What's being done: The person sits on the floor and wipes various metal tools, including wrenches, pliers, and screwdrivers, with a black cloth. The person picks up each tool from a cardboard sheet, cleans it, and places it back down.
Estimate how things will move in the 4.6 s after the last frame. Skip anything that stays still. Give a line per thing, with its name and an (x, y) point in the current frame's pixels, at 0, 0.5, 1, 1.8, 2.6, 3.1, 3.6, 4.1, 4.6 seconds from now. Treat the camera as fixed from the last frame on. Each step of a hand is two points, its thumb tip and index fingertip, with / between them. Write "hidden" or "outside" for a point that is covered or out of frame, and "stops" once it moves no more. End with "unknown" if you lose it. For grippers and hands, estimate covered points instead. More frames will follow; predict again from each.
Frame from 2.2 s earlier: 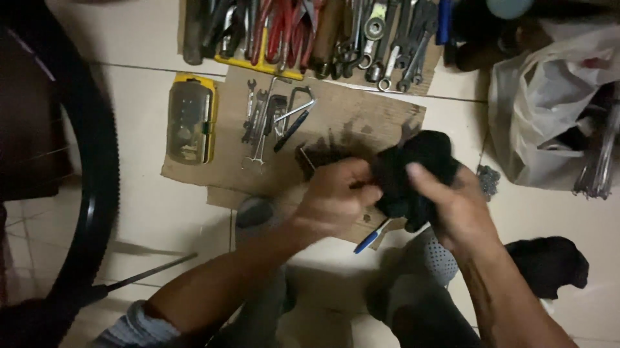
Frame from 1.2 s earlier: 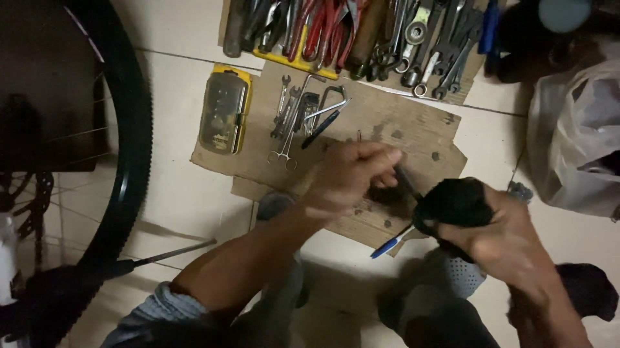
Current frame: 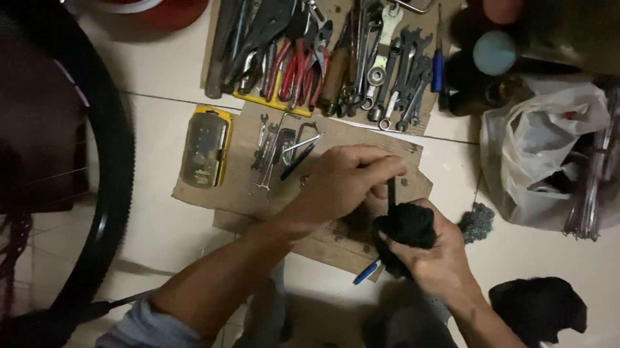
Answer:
black wiping cloth: (404, 232) (412, 227) (444, 204) (437, 259) (449, 271) (450, 273) (484, 262) (477, 281) (455, 274)
dark combination wrench: (391, 193) (357, 181) (393, 229) (309, 104) (394, 66) (396, 72) hidden hidden hidden
left hand: (397, 166)/(395, 183) (376, 192)/(379, 204) (393, 234)/(389, 239) (313, 87)/(315, 83) (410, 84)/(406, 87) (411, 96)/(405, 89) (379, 279)/(362, 254) (373, 267)/(353, 261) (348, 210)/(329, 212)
right hand: (382, 236)/(401, 225) (394, 225)/(407, 209) (437, 186)/(447, 181) (441, 233)/(440, 236) (456, 243)/(449, 241) (457, 243)/(448, 241) (506, 245)/(499, 238) (499, 257)/(492, 254) (471, 251)/(467, 249)

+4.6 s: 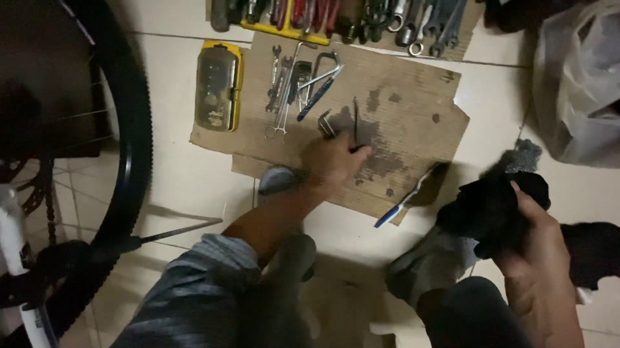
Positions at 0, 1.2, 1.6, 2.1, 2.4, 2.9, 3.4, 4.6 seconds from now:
black wiping cloth: (489, 211) (482, 127) (441, 147) (488, 131) (451, 151) (511, 131) (466, 151) (441, 182)
metal tweezers: (356, 124) (404, 151) (399, 162) (416, 144) (408, 164) (442, 148) (423, 150) (378, 136)
left hand: (370, 147)/(350, 152) (394, 165)/(390, 163) (406, 162)/(402, 157) (396, 159)/(407, 152) (408, 166)/(415, 155) (412, 181)/(420, 159) (414, 178)/(417, 162) (373, 155)/(370, 155)
right hand: (512, 185)/(506, 183) (494, 97)/(488, 103) (424, 136)/(435, 120) (517, 117)/(505, 101) (427, 152)/(439, 132) (501, 119)/(505, 110) (444, 138)/(461, 124) (426, 159)/(437, 157)

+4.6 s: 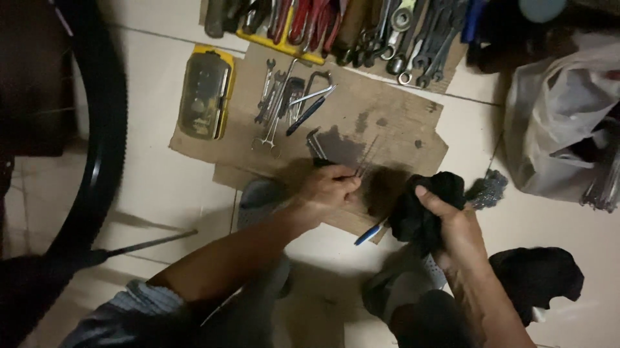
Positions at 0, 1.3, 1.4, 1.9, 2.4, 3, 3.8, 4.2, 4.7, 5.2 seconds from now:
black wiping cloth: (424, 208) (406, 209) (404, 206) (445, 119) (451, 98) (442, 89) (440, 150) (410, 195) (451, 131) (467, 104)
metal tweezers: (367, 159) (402, 145) (401, 141) hidden hidden hidden hidden hidden hidden hidden
black and red handled screwdriver: hidden (480, 40) (480, 40) (480, 40) (480, 40) (477, 37) (450, 92) (411, 129) (451, 115) (396, 123)
left hand: (362, 178)/(358, 177) (408, 170)/(394, 165) (409, 169)/(394, 163) (378, 161)/(367, 160) (360, 155)/(352, 155) (346, 162)/(343, 163) (377, 138)/(369, 145) (417, 143)/(414, 139) (415, 161)/(410, 155) (402, 157)/(396, 149)
right hand: (413, 186)/(421, 184) (393, 185)/(395, 191) (396, 184)/(398, 188) (444, 95)/(448, 100) (460, 78)/(475, 74) (470, 59)/(473, 67) (444, 120)/(439, 123) (407, 162)/(405, 163) (428, 121)/(449, 104) (476, 72)/(477, 76)

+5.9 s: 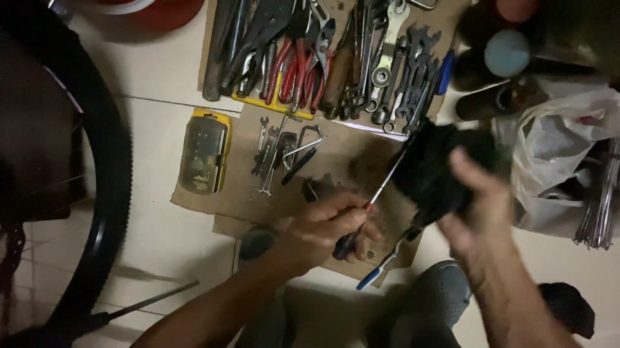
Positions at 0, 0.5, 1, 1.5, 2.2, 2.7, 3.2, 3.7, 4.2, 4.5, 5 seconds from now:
black wiping cloth: (441, 172) (472, 166) (375, 241) (407, 270) (433, 282) (461, 279) (487, 283) (492, 296) outside hidden outside
black and red handled screwdriver: (373, 201) (353, 212) (352, 169) (356, 93) (360, 48) hidden hidden hidden hidden hidden hidden
blue handled screwdriver: (446, 68) (446, 68) (446, 68) (446, 68) (446, 68) (446, 68) (446, 68) (490, 104) outside hidden outside
left hand: (364, 215)/(373, 216) (355, 225)/(358, 228) (352, 185)/(356, 186) (363, 106)/(352, 106) (347, 66)/(354, 51) (431, 84)/(418, 90) (447, 92)/(435, 94) (485, 135)/(467, 137) outside unknown
right hand: (452, 154)/(446, 137) (466, 152)/(468, 137) (360, 258)/(365, 228) (389, 265)/(398, 256) (416, 268)/(418, 266) (450, 267)/(451, 265) (479, 269)/(473, 260) (491, 283)/(480, 271) outside unknown

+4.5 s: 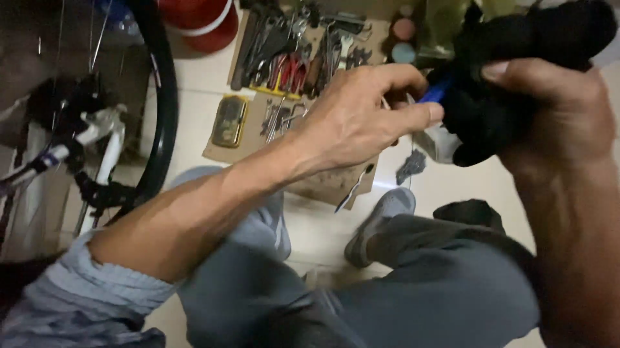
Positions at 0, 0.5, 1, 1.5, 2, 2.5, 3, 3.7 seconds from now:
black wiping cloth: (513, 77) (452, 196) (430, 214) (411, 221) (406, 226) (384, 223) (408, 227) (504, 214)
blue handled screwdriver: (436, 93) (402, 211) (395, 222) (385, 230) (376, 237) (368, 194) (368, 207) (369, 224)
left hand: (434, 114)/(426, 113) (402, 221)/(396, 225) (390, 230)/(390, 248) (374, 218)/(375, 203) (374, 207)/(379, 213) (376, 199)/(379, 194) (371, 189)/(376, 178) (376, 205)/(381, 203)
right hand: (492, 75)/(489, 38) (442, 170)/(458, 154) (426, 195)/(434, 188) (402, 207)/(414, 197) (380, 220)/(402, 195) (367, 237)/(389, 195) (388, 227)/(415, 196) (480, 193)/(516, 175)

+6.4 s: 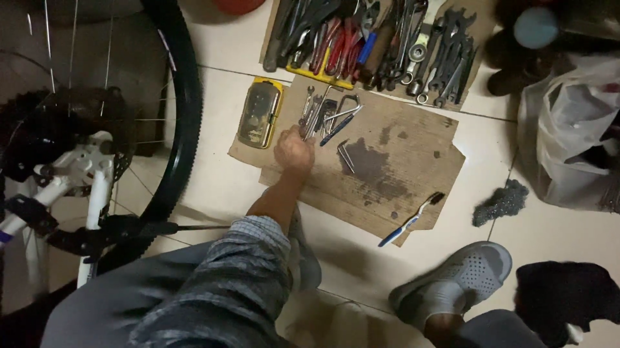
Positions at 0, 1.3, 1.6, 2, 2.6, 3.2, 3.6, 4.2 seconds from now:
long silver hex key: (318, 111) (421, 174) (426, 266) outside outside outside outside outside
left hand: (311, 142)/(302, 137) (414, 211)/(423, 211) (444, 342)/(454, 338) outside outside outside outside outside

